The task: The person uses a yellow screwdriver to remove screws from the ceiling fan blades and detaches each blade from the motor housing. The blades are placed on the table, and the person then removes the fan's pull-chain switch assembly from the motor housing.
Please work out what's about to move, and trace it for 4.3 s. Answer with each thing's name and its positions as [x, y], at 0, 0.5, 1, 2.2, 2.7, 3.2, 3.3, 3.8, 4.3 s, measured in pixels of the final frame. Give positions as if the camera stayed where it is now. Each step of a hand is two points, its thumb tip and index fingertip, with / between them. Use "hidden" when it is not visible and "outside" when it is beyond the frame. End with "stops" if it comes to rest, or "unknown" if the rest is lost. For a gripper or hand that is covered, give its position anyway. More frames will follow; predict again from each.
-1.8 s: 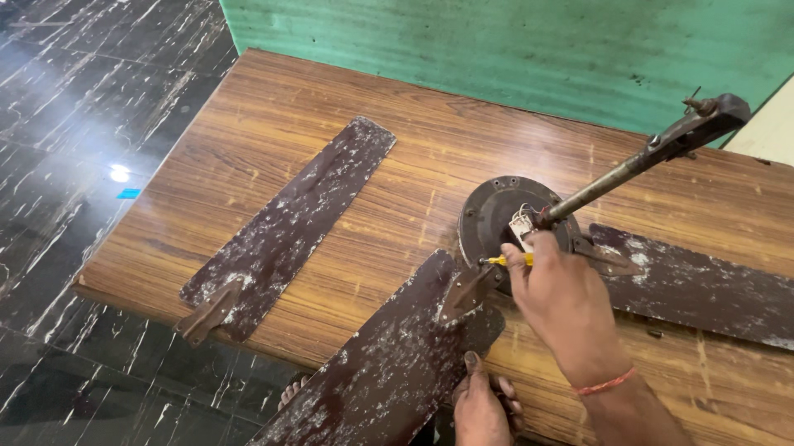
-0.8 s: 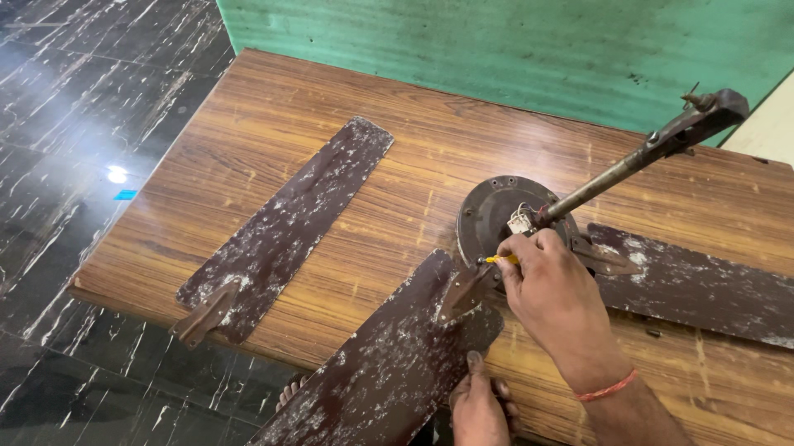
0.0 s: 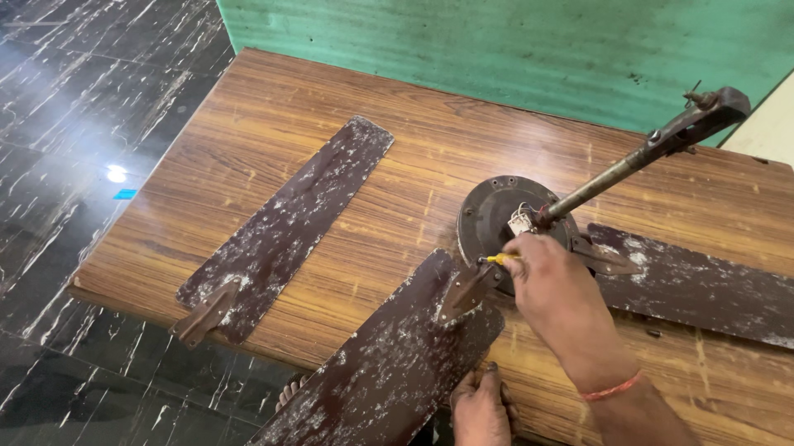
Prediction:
yellow screwdriver: [504, 259] [502, 261] [522, 272] [524, 273] [525, 272] [520, 278] [515, 280] [557, 316] [529, 335]
left hand: [493, 365]/[496, 382] [495, 367]/[496, 379] [493, 367]/[494, 371] [490, 356]/[497, 380] [469, 352]/[496, 367] [471, 354]/[492, 359] [471, 355]/[490, 354] [473, 357]/[486, 349] [471, 353]/[495, 368]
right hand: [508, 261]/[509, 255] [507, 262]/[508, 253] [529, 267]/[540, 264] [522, 258]/[545, 263] [520, 272]/[533, 255] [524, 274]/[545, 281] [524, 277]/[540, 281] [556, 323]/[568, 313] [538, 353]/[551, 335]

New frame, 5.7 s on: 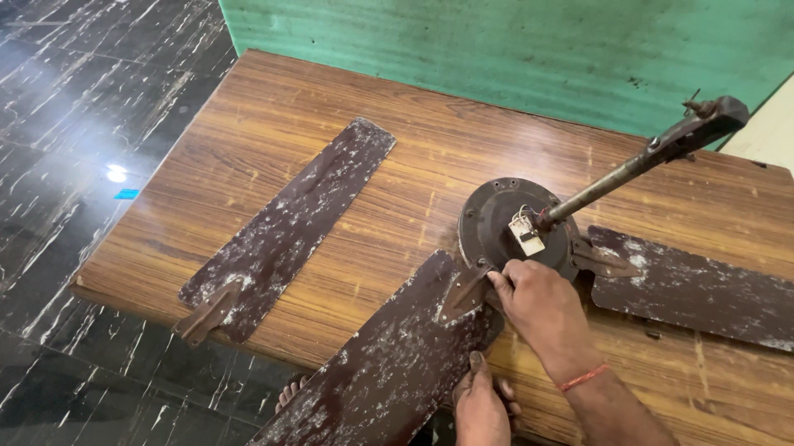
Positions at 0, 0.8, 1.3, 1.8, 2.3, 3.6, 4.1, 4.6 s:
small dark screw: [499, 276] [498, 275] [500, 273] [500, 273] [500, 275] [638, 345] [643, 344] [644, 342]
left hand: [475, 354]/[503, 377] [474, 352]/[502, 384] [475, 351]/[503, 387] [477, 354]/[499, 352] [475, 353]/[504, 383] [480, 358]/[497, 351] stops
right hand: [491, 274]/[512, 283] [496, 275]/[504, 277] [494, 274]/[511, 278] [497, 278]/[503, 274] [498, 283]/[500, 273] [631, 351]/[641, 343] [641, 351]/[662, 344] [630, 344]/[656, 339]

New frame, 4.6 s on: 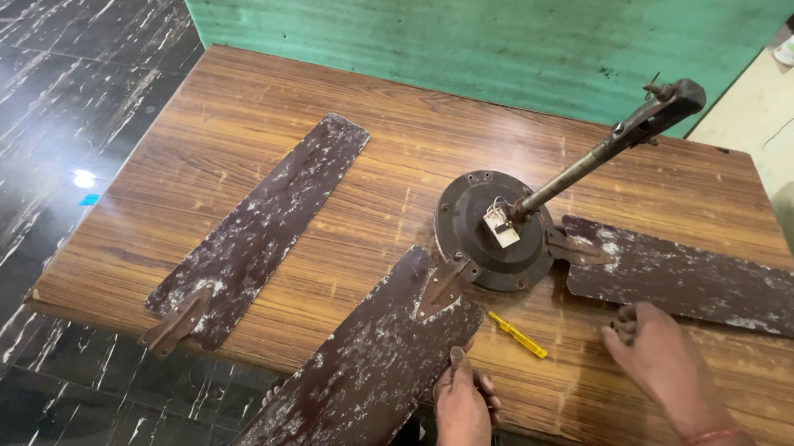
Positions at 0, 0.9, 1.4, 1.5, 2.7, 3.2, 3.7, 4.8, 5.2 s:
left hand: [458, 350]/[473, 345] [457, 345]/[485, 379] [457, 348]/[486, 374] [458, 347]/[486, 375] [458, 350]/[480, 344] [458, 349]/[485, 348] [459, 349]/[484, 347] [457, 348]/[485, 378] [455, 348]/[483, 377]
right hand: [603, 329]/[628, 322] [454, 250]/[469, 252] [453, 247]/[471, 254] [453, 248]/[471, 255] [455, 250]/[459, 247] [456, 249]/[458, 247] [457, 248]/[468, 251] [455, 250]/[466, 253] [452, 252]/[472, 259]

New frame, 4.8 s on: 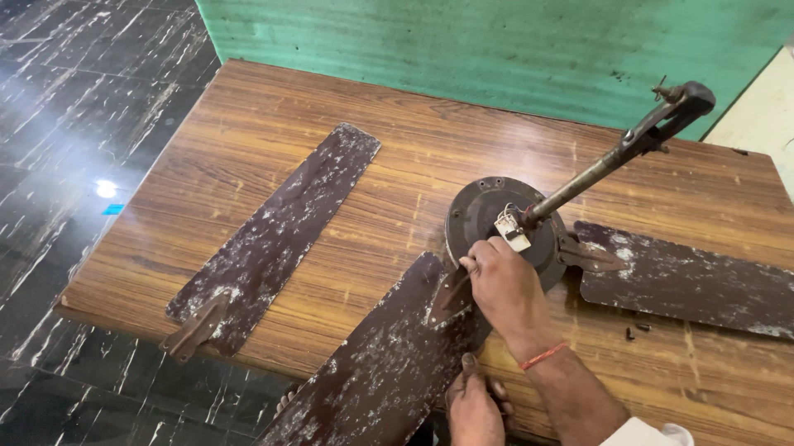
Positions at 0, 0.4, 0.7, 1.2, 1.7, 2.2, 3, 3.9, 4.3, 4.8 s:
worn brown fan blade: [378, 370] [375, 371] [375, 371] [375, 371] [375, 370] [376, 370] [376, 371] [374, 376] [358, 377] [348, 378]
small dark screw: [470, 259] [468, 259] [467, 260] [466, 261] [467, 260] [469, 260] [467, 261] [504, 251] [582, 317] [653, 344]
left hand: [465, 355]/[493, 385] [463, 355]/[491, 385] [464, 358]/[484, 354] [463, 359]/[484, 352] [464, 356]/[487, 352] [464, 360]/[488, 357] [465, 356]/[493, 374] [468, 358]/[492, 382] [455, 350]/[481, 383] [422, 340]/[450, 373]
right hand: [461, 258]/[473, 260] [459, 259]/[478, 266] [464, 260]/[464, 257] [462, 261]/[466, 260] [461, 259]/[473, 264] [459, 258]/[479, 266] [459, 261]/[470, 259] [503, 258]/[505, 248] [583, 323]/[582, 316] [655, 352]/[659, 346]

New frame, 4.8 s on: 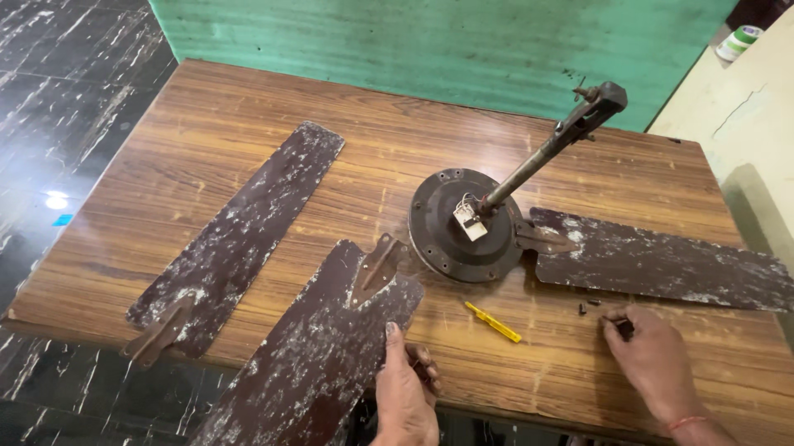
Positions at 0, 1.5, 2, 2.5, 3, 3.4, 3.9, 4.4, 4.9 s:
yellow screwdriver: [495, 323] [479, 313] [549, 331] [645, 299] [683, 298] [710, 298] [733, 318] [713, 362] outside
worn brown fan blade: [310, 365] [303, 386] [160, 338] [181, 266] [226, 257] stops
ceiling fan motor housing with downrod: [466, 225] [466, 225] [466, 225] [466, 225] [466, 225] [466, 225] [468, 216] [474, 223] [488, 227]
worn brown fan blade: [655, 263] [655, 263] [655, 263] [655, 263] [655, 263] [651, 262] [676, 282] [698, 327] [657, 380]
left hand: [387, 327]/[415, 356] [403, 331]/[431, 348] [334, 252]/[356, 256] [327, 196]/[342, 197] [327, 194]/[346, 194] [322, 198]/[348, 200] [485, 291]/[492, 302] [635, 303]/[636, 303] [614, 352]/[629, 358]
right hand: [607, 326]/[611, 321] [486, 328]/[480, 302] [544, 342]/[540, 309] [641, 299]/[638, 296] [698, 297]/[687, 301] [685, 293]/[684, 289] [702, 312]/[707, 310] [685, 368]/[676, 357] outside/[783, 394]

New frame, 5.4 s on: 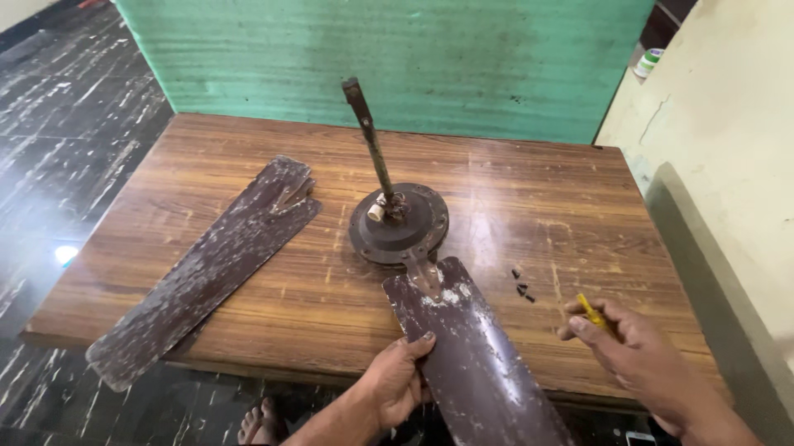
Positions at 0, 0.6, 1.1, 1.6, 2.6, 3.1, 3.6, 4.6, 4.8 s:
yellow screwdriver: [594, 317] [459, 291] [413, 248] [417, 233] [420, 249] stops
worn brown fan blade: [478, 365] [362, 375] [367, 343] [366, 331] [358, 329] stops
left hand: [429, 334]/[445, 339] [347, 331]/[352, 334] [352, 334]/[348, 332] [376, 307]/[357, 288] [371, 296]/[362, 279] stops
right hand: [575, 322]/[568, 334] [468, 293]/[454, 288] [413, 251]/[418, 245] [414, 234]/[419, 225] [411, 243]/[428, 246] [410, 244]/[429, 249] [410, 246]/[428, 252] [408, 244]/[425, 250] [410, 249]/[426, 246]

